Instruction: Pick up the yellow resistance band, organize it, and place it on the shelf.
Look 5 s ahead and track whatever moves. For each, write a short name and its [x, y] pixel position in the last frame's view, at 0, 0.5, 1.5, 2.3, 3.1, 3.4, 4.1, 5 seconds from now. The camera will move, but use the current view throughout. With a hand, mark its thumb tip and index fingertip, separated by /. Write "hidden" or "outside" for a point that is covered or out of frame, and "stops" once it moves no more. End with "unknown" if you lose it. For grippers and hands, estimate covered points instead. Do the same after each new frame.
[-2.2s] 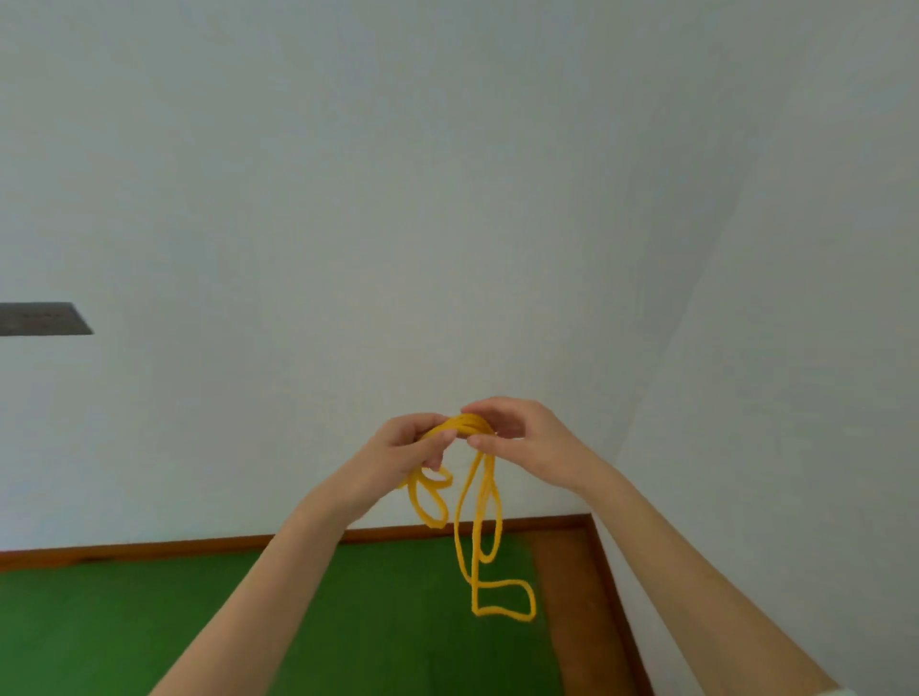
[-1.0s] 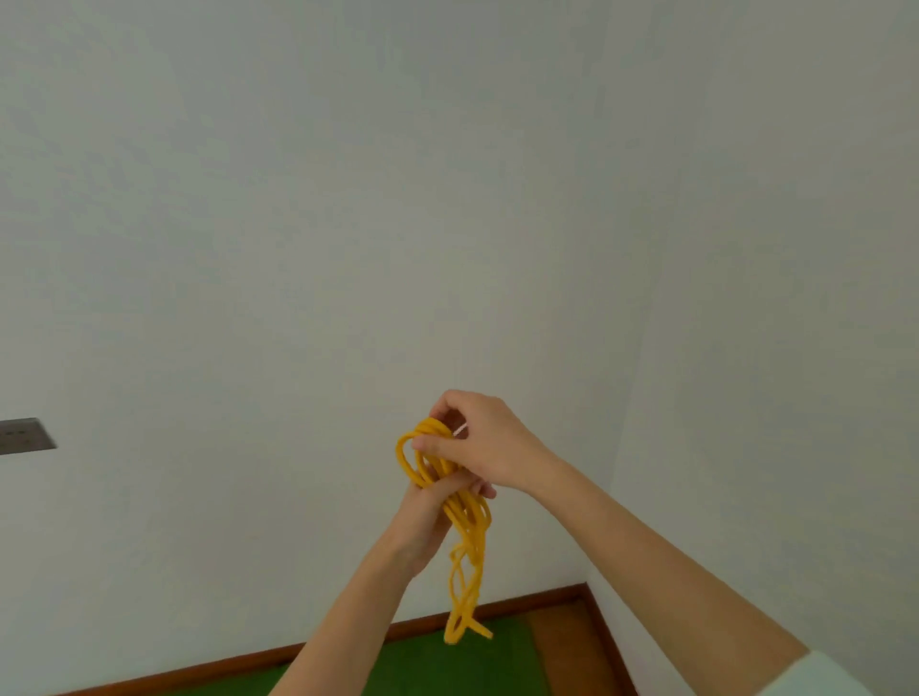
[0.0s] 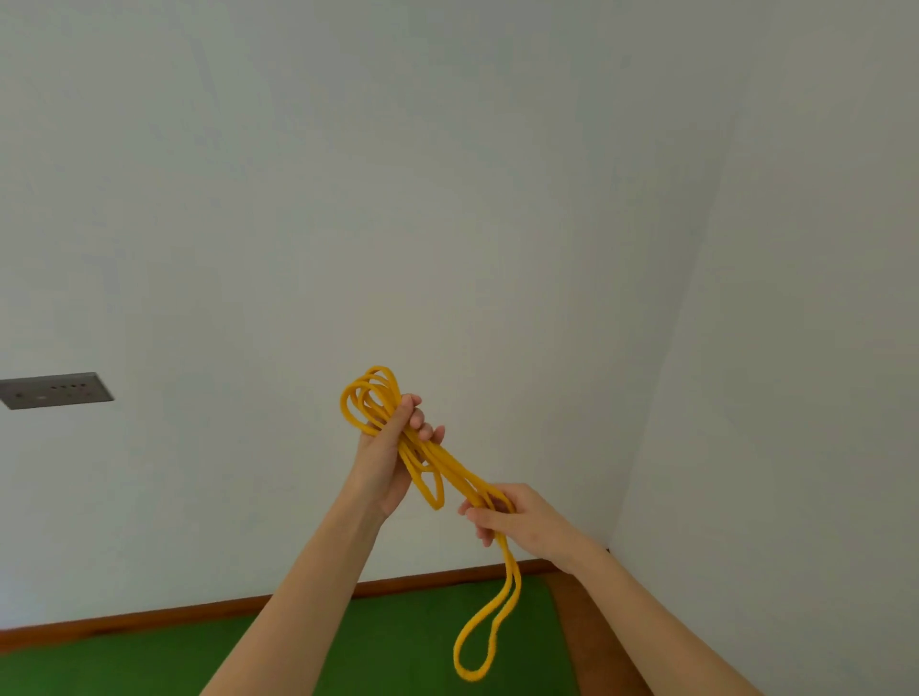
yellow resistance band: [438, 462] [403, 493] [447, 496] [443, 507] [440, 507] [442, 533] [336, 683] outside
left hand: [413, 396]/[421, 402] [393, 427]/[400, 438] [476, 483]/[476, 471] [460, 497]/[463, 485] [452, 460]/[449, 467] [459, 473]/[459, 489] [341, 639]/[348, 636] outside
right hand: [466, 512]/[463, 518] [474, 494]/[484, 503] [458, 469]/[441, 461] [464, 445]/[454, 457] [443, 542]/[457, 565] [433, 564]/[469, 589] [466, 538]/[454, 547] outside

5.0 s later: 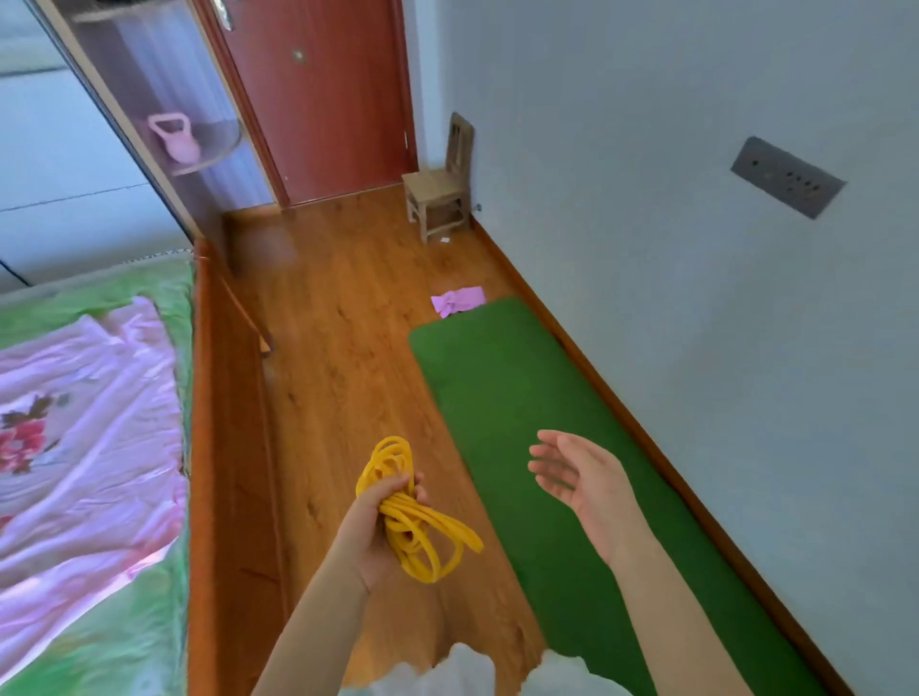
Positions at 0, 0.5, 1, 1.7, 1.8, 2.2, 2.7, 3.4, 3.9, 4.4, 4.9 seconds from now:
yellow resistance band: [405, 512] [302, 403] [256, 266] [185, 168] [182, 157] [192, 125] [209, 93] [190, 67] [200, 60] [218, 51] [214, 53]
left hand: [419, 478]/[426, 479] [309, 377]/[319, 380] [257, 246]/[266, 251] [185, 151]/[193, 159] [181, 142]/[191, 149] [194, 114]/[200, 119] [209, 83]/[215, 89] [191, 57]/[198, 65] [200, 57]/[204, 55] [215, 51]/[218, 49] [210, 56]/[211, 50]
right hand: [557, 442]/[535, 439] [431, 332]/[415, 333] [363, 220]/[348, 222] [267, 135]/[258, 139] [265, 127]/[256, 132] [255, 100]/[247, 104] [251, 70]/[244, 74] [224, 52]/[218, 52] [229, 45]/[223, 45] [237, 31]/[232, 34] [228, 41]/[222, 40]

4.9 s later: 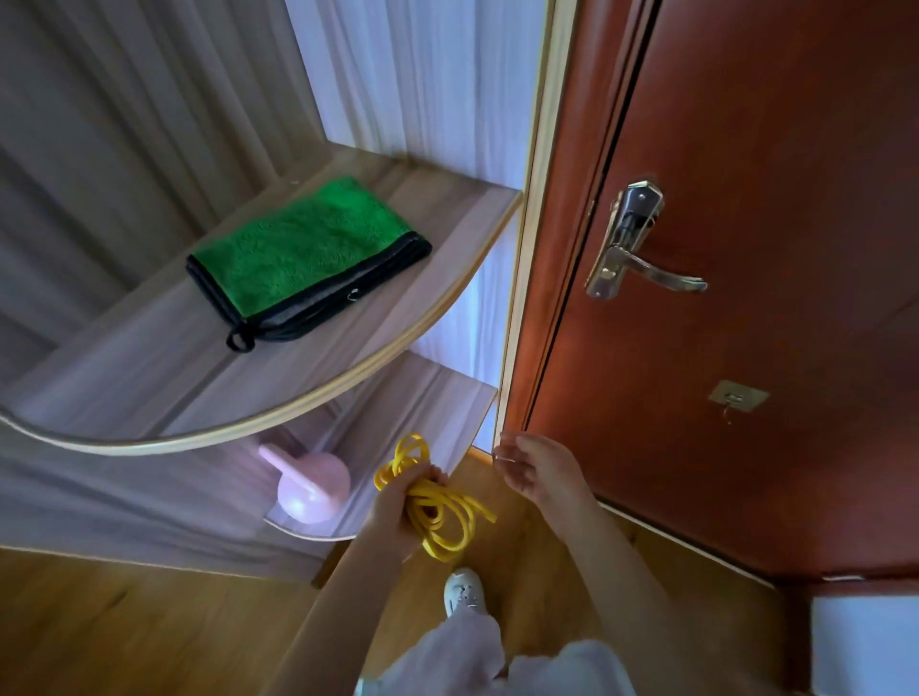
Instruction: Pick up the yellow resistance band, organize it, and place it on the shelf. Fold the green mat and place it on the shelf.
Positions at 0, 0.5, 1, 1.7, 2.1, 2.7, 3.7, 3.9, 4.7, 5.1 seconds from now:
yellow resistance band: [431, 499] [445, 434] [433, 394] [424, 372] [425, 385] [425, 385] [425, 385] [425, 385] hidden hidden
left hand: [431, 462]/[438, 470] [441, 411]/[447, 416] [432, 381]/[426, 387] [398, 356]/[410, 376] [388, 383]/[404, 395] [436, 413]/[450, 405] [698, 478]/[731, 489] [744, 564]/[778, 590] unknown
right hand: [515, 445]/[498, 438] [494, 401]/[484, 396] [475, 384]/[473, 384] [475, 386]/[467, 386] [486, 394]/[479, 392] [535, 372]/[526, 371] [851, 663]/[831, 632] outside unknown

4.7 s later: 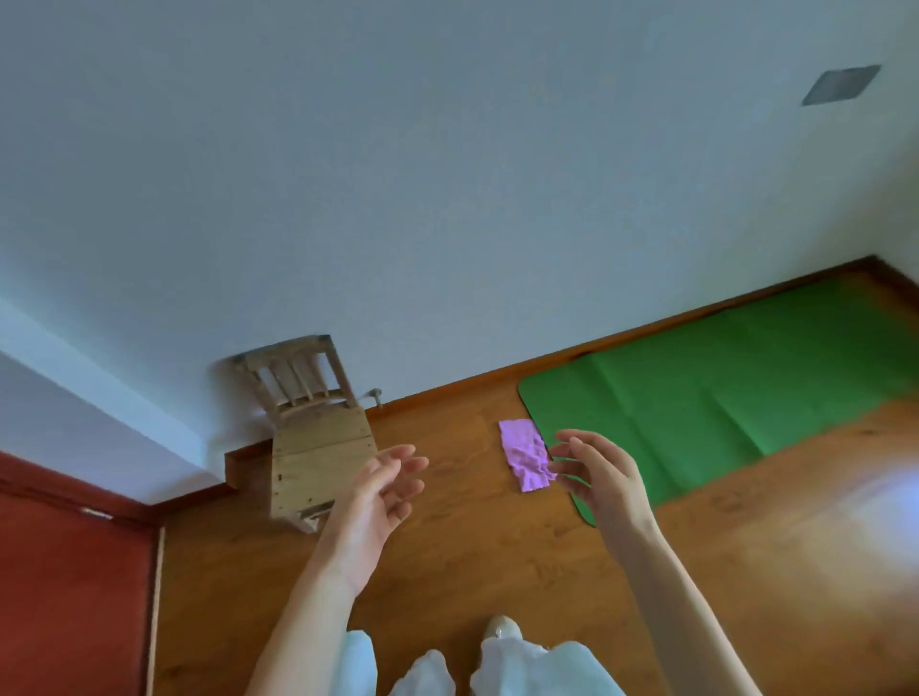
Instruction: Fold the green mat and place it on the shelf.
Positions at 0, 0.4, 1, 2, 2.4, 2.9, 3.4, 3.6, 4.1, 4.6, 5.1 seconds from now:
left hand: [400, 459]/[415, 450] [566, 377]/[585, 376] [679, 298]/[697, 300] outside outside outside outside outside outside outside outside
right hand: [570, 444]/[551, 442] [728, 415]/[708, 406] [818, 361]/[802, 348] outside outside outside outside outside outside outside outside

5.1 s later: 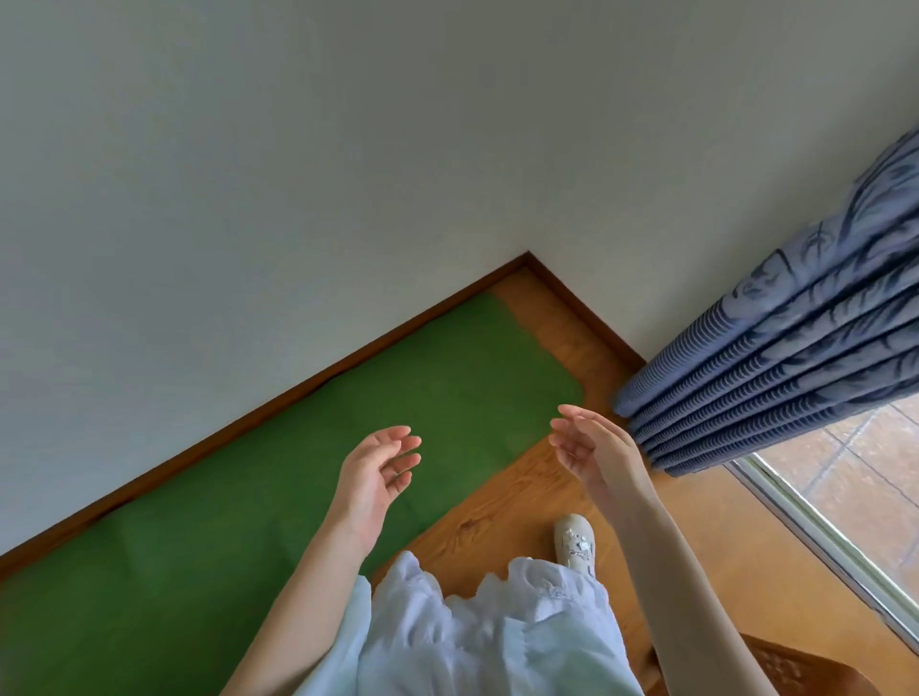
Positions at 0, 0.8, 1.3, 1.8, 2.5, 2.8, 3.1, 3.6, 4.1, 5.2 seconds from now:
green mat with blue underside: [266, 517] [266, 517] [266, 517] [266, 517] [431, 413] [431, 421] [430, 427] [423, 417] [398, 421] [400, 394]
left hand: [397, 444]/[411, 430] [510, 382]/[512, 370] [485, 424]/[488, 417] [492, 454]/[497, 452] [501, 473]/[484, 449] [499, 476]/[483, 455] [496, 484]/[487, 454] [464, 476]/[466, 444] [441, 433]/[439, 434] [415, 384]/[402, 361]
right hand: [572, 417]/[556, 410] [593, 336]/[585, 330] [537, 395]/[531, 393] [518, 438]/[515, 438] [508, 470]/[498, 456] [508, 467]/[496, 448] [508, 466]/[496, 447] [495, 432]/[494, 425] [475, 393]/[475, 392] [469, 358]/[448, 343]

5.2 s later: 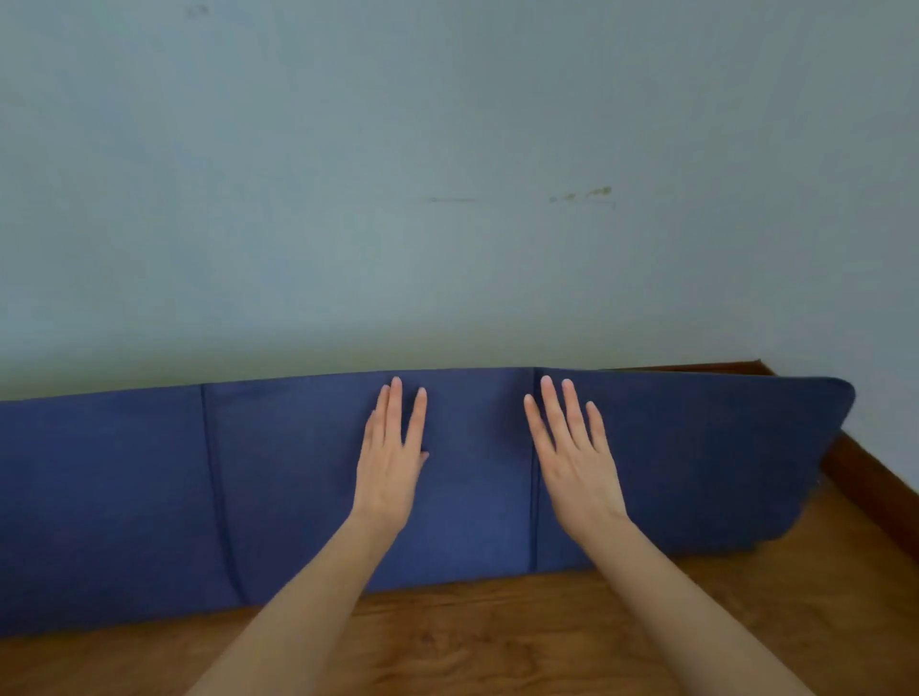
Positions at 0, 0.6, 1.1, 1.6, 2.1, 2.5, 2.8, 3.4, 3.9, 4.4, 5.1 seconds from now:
green mat with blue underside: [373, 481] [370, 477] [373, 490] [375, 497] [388, 543] [425, 609] [465, 621] [481, 622] [493, 621] [499, 622] [364, 609]
left hand: [419, 476]/[411, 397] [365, 589]/[336, 548] [376, 580]/[341, 516] [331, 572]/[356, 513] [320, 639]/[361, 562] [392, 693]/[434, 625] outside/[455, 641] outside/[599, 629] [606, 695]/[603, 633] [562, 667]/[569, 613] [357, 536]/[352, 512]
right hand: [580, 469]/[540, 393] [525, 614]/[492, 519] [500, 571]/[493, 517] [522, 562]/[491, 511] [554, 631]/[513, 570] outside/[598, 627] outside/[631, 649] outside outside [753, 617]/[783, 589] [607, 672]/[579, 609]

